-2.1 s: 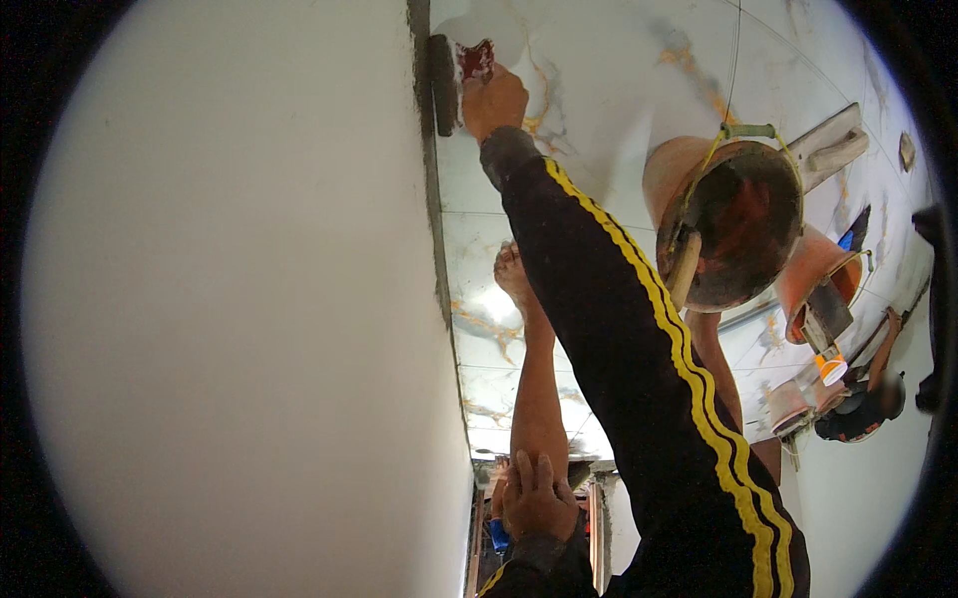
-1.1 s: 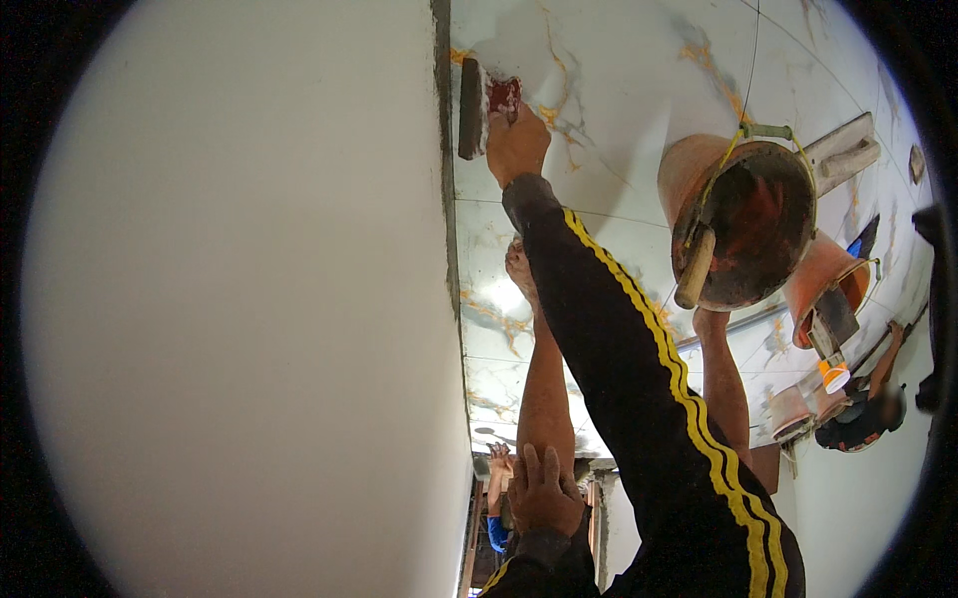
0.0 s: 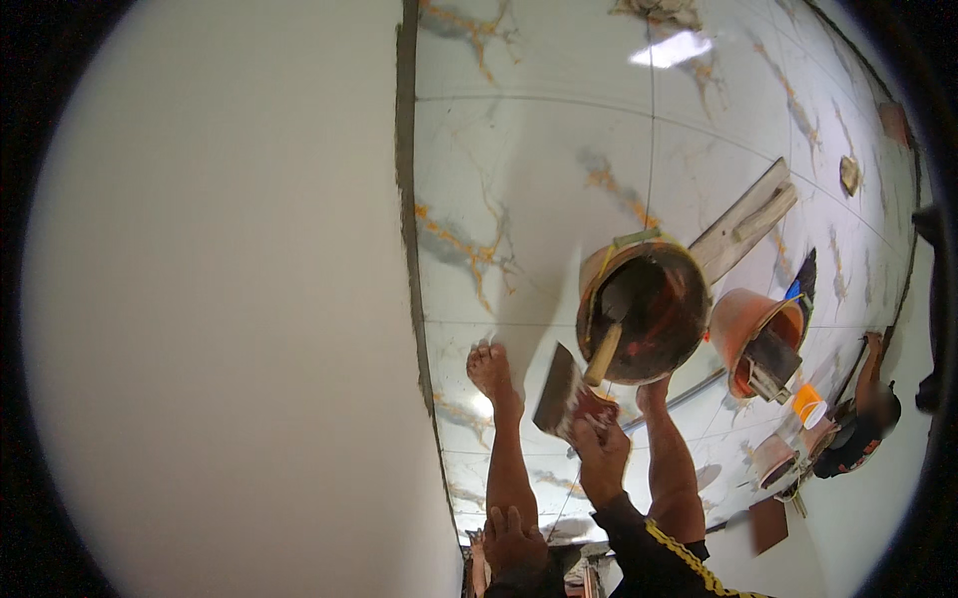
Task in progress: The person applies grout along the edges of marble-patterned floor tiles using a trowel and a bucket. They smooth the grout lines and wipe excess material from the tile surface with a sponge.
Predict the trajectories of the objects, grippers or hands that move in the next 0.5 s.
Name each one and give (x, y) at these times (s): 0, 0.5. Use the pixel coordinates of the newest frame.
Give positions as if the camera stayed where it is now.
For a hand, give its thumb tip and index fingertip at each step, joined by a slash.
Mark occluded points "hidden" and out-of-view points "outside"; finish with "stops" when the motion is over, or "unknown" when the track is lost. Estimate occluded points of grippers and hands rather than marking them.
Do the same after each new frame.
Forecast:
red-handled wide scraper: (575, 401) (723, 469)
right hand: (581, 422)/(581, 408) (752, 475)/(741, 450)

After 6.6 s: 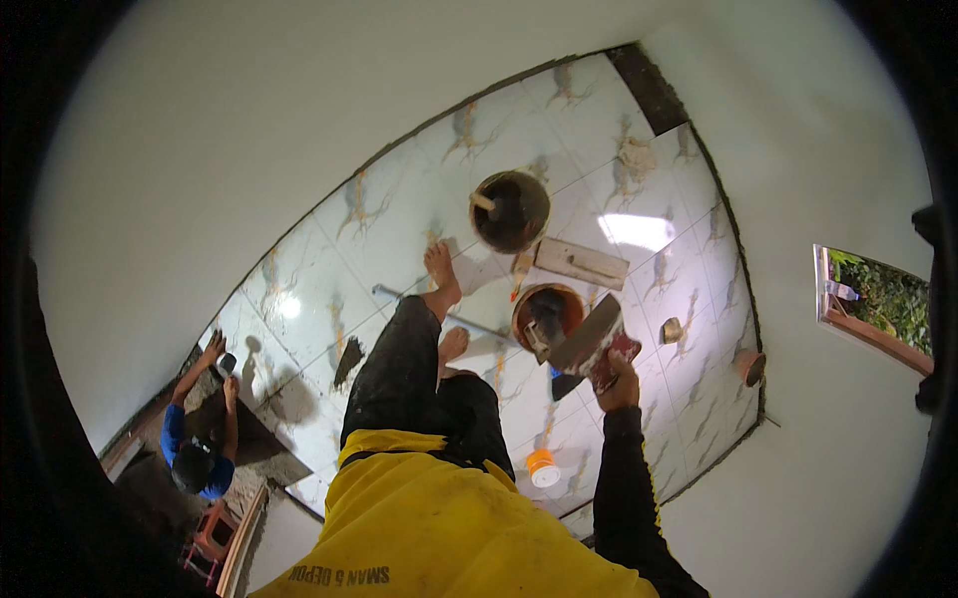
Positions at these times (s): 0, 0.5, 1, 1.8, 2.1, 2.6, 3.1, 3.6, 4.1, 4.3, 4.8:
red-handled wide scraper: (597, 345) (643, 332) (717, 212) (527, 82) (487, 78) (470, 84) (491, 123) (588, 232) (618, 245) (627, 245) (611, 256)
right hand: (614, 354)/(608, 339) (658, 338)/(656, 325) (740, 222)/(730, 211) (546, 67)/(547, 69) (497, 49)/(489, 55) (473, 59)/(469, 67) (496, 96)/(484, 103) (596, 215)/(592, 220) (566, 177)/(567, 167) (537, 174)/(536, 158) (531, 184)/(532, 171)

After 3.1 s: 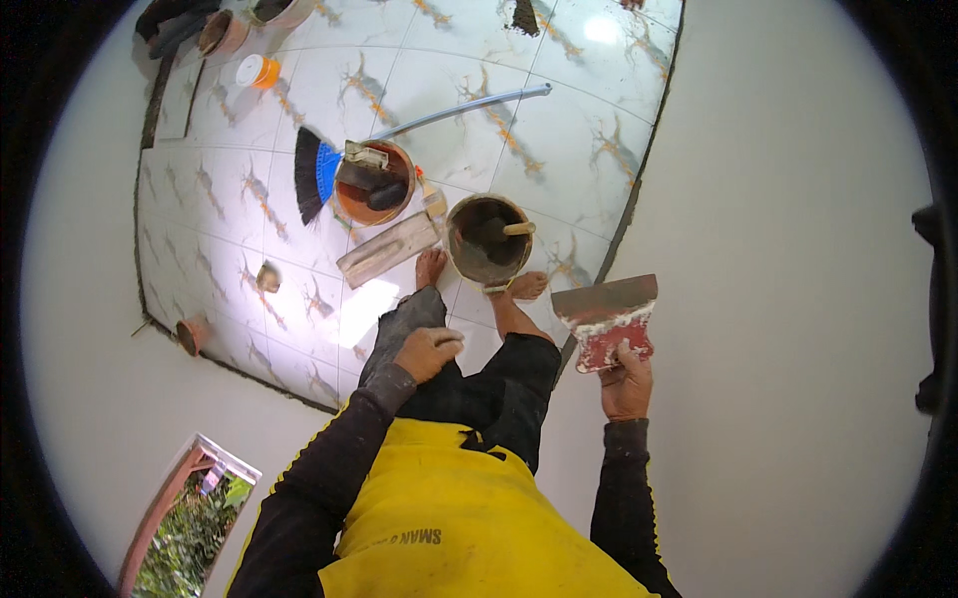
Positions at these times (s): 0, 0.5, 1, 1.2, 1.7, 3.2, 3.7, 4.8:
red-handled wide scraper: (608, 321) (439, 289) (401, 295) (395, 302) (406, 283) (410, 183) (431, 18) outside
mortar bucket with yellow handle: (489, 239) (489, 239) (489, 239) (489, 239) (483, 242) (538, 91) (508, 19) (501, 6)
left hand: (459, 345)/(458, 337) (438, 343)/(447, 334) (387, 323)/(398, 319) (378, 327)/(386, 325) (385, 311)/(393, 307) (382, 225)/(387, 220) (384, 67)/(396, 67) (436, 19)/(446, 13)
right hand: (623, 347)/(625, 333) (454, 317)/(449, 309) (482, 311)/(485, 316) (499, 289)/(508, 299) (497, 277)/(502, 286) (529, 85)/(524, 84) (476, 3)/(469, 6) (534, 29)/(546, 26)

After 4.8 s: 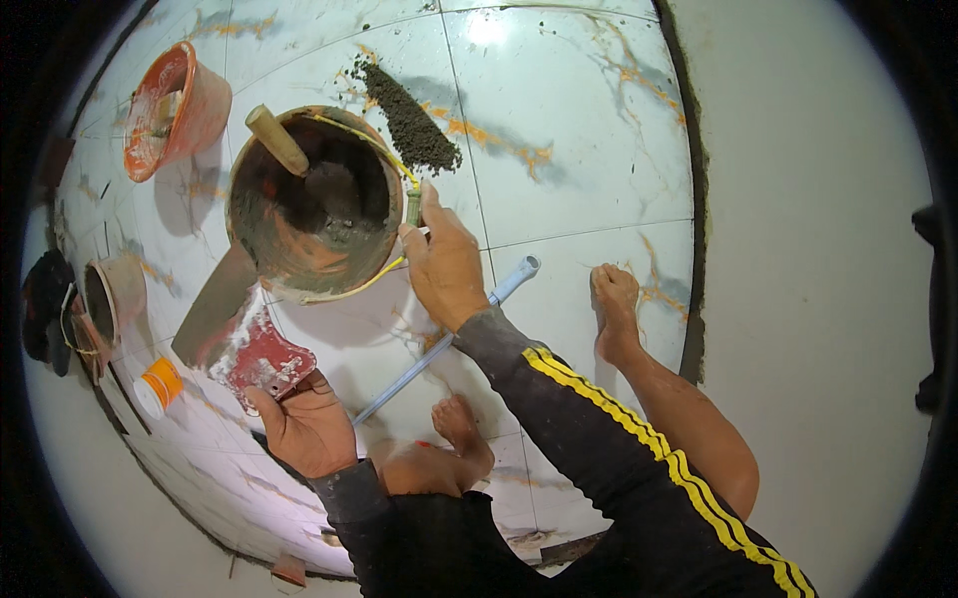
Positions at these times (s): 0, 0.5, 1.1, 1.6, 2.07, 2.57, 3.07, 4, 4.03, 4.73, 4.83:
red-handled wide scraper: (239, 336) (255, 294) (245, 389) (213, 349) (230, 313) stops
mortar bucket with yellow handle: (317, 205) (317, 209) (277, 236) stops
metal finishing trowel: (349, 520) (349, 520) (349, 520) (349, 520) (349, 520) (349, 520) (349, 520) (349, 520) (349, 520) (319, 501) (325, 503)
orange bucket holding tools: (375, 513) (375, 513) (375, 513) (375, 513) (375, 513) (375, 513) (375, 513) (344, 503) (342, 501) (315, 553) (315, 553)
left hand: (244, 403)/(244, 365) (233, 340)/(239, 289) (265, 379)/(274, 366) (258, 332)/(265, 314) (259, 292)/(264, 284) (257, 324)/(277, 314) (319, 480)/(321, 474) (283, 439)/(302, 455) (278, 437)/(298, 452) (341, 547)/(329, 530) (332, 538)/(321, 520)
right hand: (408, 231)/(424, 192) (393, 248)/(400, 210) (741, 215)/(746, 190) (757, 280)/(761, 251) (743, 307)/(748, 271) (747, 285)/(749, 247) (729, 228)/(732, 191) (728, 228)/(727, 188) (728, 228)/(727, 187) (684, 241)/(687, 201) (676, 240)/(683, 198)

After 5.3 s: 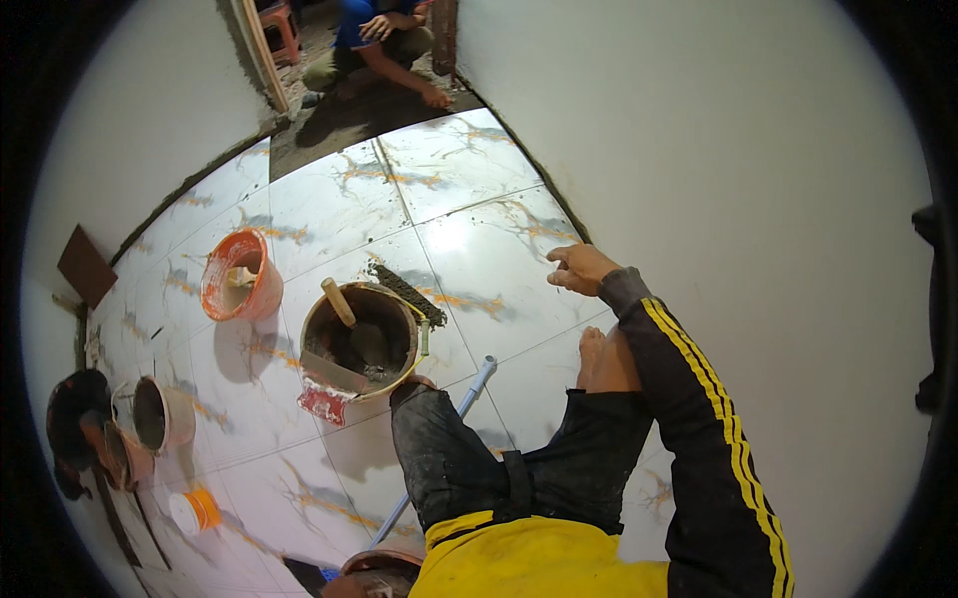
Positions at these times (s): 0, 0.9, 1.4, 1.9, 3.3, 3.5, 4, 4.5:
metal finishing trowel: (329, 545) (262, 472) (484, 182) (619, 157) (652, 340) (634, 296) (639, 307) (621, 276)
left hand: (377, 588)/(367, 577) (226, 475)/(219, 464) (415, 241)/(414, 224) (612, 188)/(606, 173) (433, 404)/(427, 392) stops
right hand: (551, 281)/(553, 260) (529, 322)/(515, 311) (496, 283)/(466, 269) (635, 167)/(631, 178) (645, 394)/(657, 393) (628, 360)/(641, 361) (626, 359)/(639, 361) (617, 342)/(631, 345)

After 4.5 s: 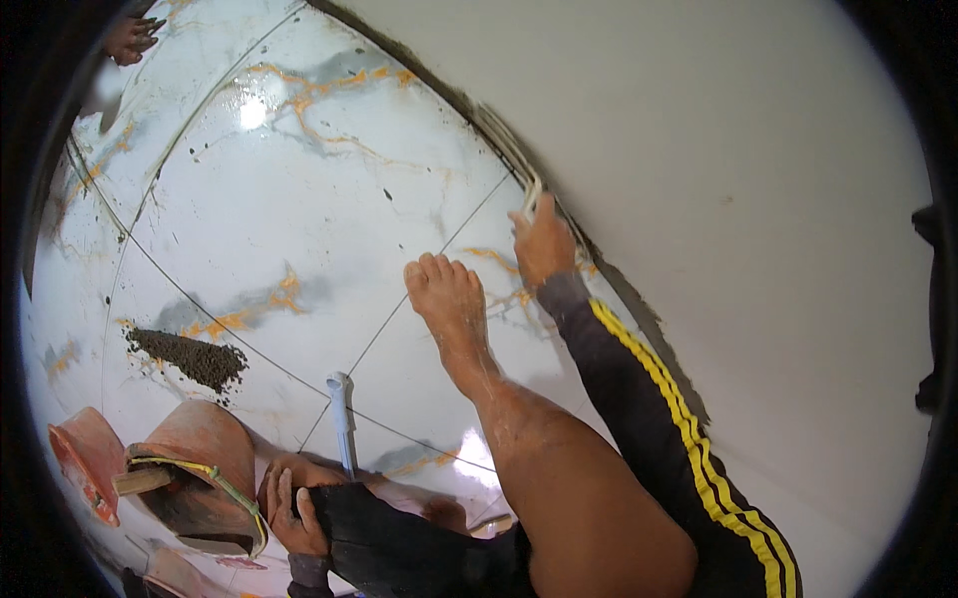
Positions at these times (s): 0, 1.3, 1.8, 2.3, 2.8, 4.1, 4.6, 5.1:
metal finishing trowel: (518, 164) (588, 286) (594, 273) (566, 234) (531, 184) (502, 151) (501, 195) (488, 137)
left hand: (302, 493)/(288, 473) (306, 491)/(294, 472) (311, 463)/(299, 443) (311, 456)/(300, 435) (307, 454)/(296, 436) (323, 282)/(310, 249) (330, 271)/(299, 233) (334, 274)/(300, 238)
right hand: (523, 237)/(547, 233) (578, 319)/(591, 318) (588, 309)/(604, 302) (563, 271)/(581, 270) (527, 228)/(548, 227) (512, 201)/(536, 193) (513, 245)/(537, 240) (485, 188)/(509, 187)

